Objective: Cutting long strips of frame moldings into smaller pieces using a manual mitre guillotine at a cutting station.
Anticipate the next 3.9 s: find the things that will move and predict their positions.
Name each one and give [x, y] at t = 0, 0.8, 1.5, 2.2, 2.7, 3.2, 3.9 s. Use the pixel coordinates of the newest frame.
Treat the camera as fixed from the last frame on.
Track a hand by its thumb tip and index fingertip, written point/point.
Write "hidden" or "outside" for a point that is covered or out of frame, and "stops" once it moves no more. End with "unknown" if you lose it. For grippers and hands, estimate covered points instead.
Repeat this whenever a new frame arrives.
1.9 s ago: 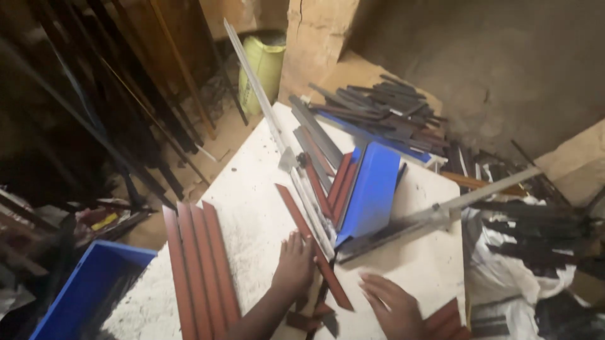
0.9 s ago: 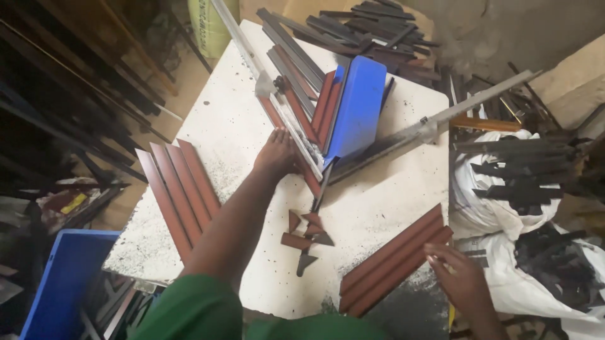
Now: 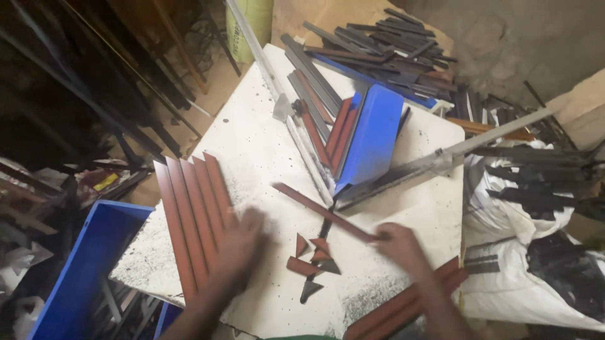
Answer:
short red-brown molding piece: [328, 214] [302, 165] [298, 157] [232, 198] stops
short red-brown molding piece: [402, 301] [402, 301] [385, 284] [317, 219] [308, 178] [310, 168] [265, 191]
left hand: [273, 240]/[264, 215] [309, 193]/[300, 153] [306, 189]/[297, 146] [286, 237]/[273, 211] [308, 188]/[307, 167] [317, 193]/[308, 153] [284, 213]/[276, 185]
right hand: [379, 246]/[378, 235] [441, 280]/[439, 270] [427, 263]/[423, 247] [371, 247]/[373, 241] [437, 296]/[436, 289] [460, 317]/[458, 307] [460, 296]/[451, 281]

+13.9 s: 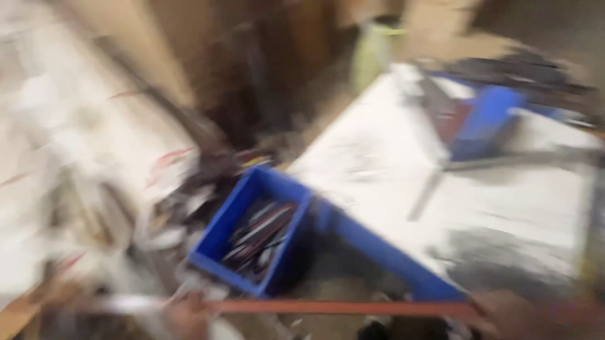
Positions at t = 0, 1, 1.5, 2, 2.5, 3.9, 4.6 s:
long red-brown molding strip: [284, 307] [386, 197] [387, 201] [393, 195] [383, 183] [402, 207] [395, 185]
right hand: [463, 316]/[459, 292] [440, 194]/[456, 197] [441, 193]/[463, 197] [450, 193]/[463, 193] [454, 182]/[476, 184] [458, 201]/[483, 191] [458, 185]/[484, 184]

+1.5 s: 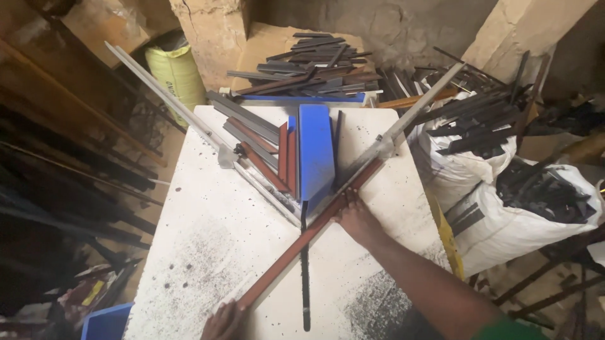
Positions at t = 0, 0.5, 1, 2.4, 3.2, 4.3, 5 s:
long red-brown molding strip: [288, 255] [290, 253] [272, 257] [306, 251] [286, 255] [307, 248] [275, 260]
left hand: [243, 335]/[242, 308] [243, 329]/[241, 302] [228, 300]/[247, 284] [243, 339]/[245, 320] [235, 323]/[244, 293] [238, 330]/[242, 312] [232, 314]/[245, 287]
right hand: [331, 220]/[351, 208] [339, 214]/[348, 203] [336, 202]/[353, 190] [350, 222]/[363, 196] [341, 207]/[360, 188] [350, 215]/[361, 193] [338, 205]/[354, 189]

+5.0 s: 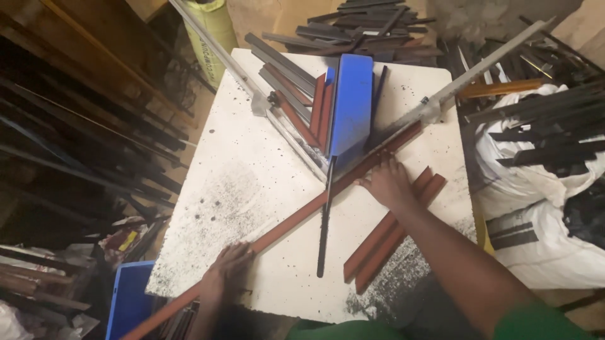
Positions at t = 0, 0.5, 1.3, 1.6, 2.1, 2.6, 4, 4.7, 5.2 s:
long red-brown molding strip: [284, 228] [252, 261] [315, 224] [302, 224] [285, 225] [258, 258] [292, 226] [271, 259] [319, 221]
short red-brown molding piece: hidden [383, 208] [422, 241] stops
short red-brown molding piece: hidden hidden hidden hidden hidden [396, 215] [418, 227] stops
left hand: [238, 273]/[252, 249] [244, 278]/[255, 260] [254, 291]/[249, 267] [244, 276]/[255, 257] [239, 260]/[258, 246] [256, 266]/[265, 254] [244, 265]/[262, 248] [276, 265]/[284, 256] [296, 256]/[301, 244]
right hand: [356, 182]/[376, 166] [362, 229]/[368, 201] [373, 187]/[385, 165] [360, 189]/[386, 160] [358, 179]/[386, 153] [372, 237]/[383, 208] [365, 179]/[394, 154] [381, 239]/[388, 216] [372, 193]/[385, 171]

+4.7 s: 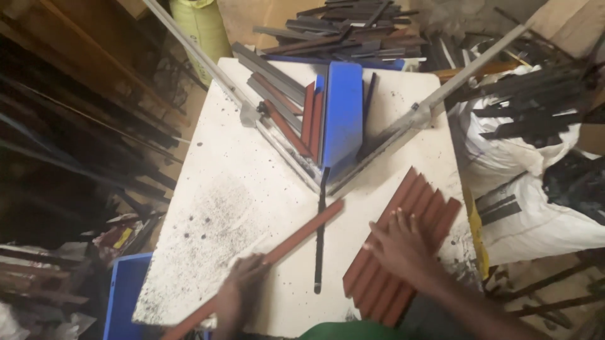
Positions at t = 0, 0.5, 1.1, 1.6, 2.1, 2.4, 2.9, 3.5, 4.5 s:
long red-brown molding strip: [255, 267] [303, 226] [288, 229] [280, 230] [268, 263] [294, 239] [295, 230] [299, 221] [347, 192]
left hand: [260, 273]/[268, 263] [280, 263]/[286, 250] [239, 274]/[250, 259] [233, 270]/[252, 255] [284, 259]/[288, 253] [304, 241]/[306, 231] [257, 278]/[263, 254] [253, 256]/[267, 247] [282, 225]/[285, 217]
right hand: [363, 242]/[371, 219] [356, 196]/[367, 173] [349, 186]/[374, 159] [352, 184]/[374, 157] [354, 238]/[365, 213] [340, 218]/[351, 194] [354, 190]/[377, 170] [356, 182]/[368, 171] [350, 202]/[365, 179]

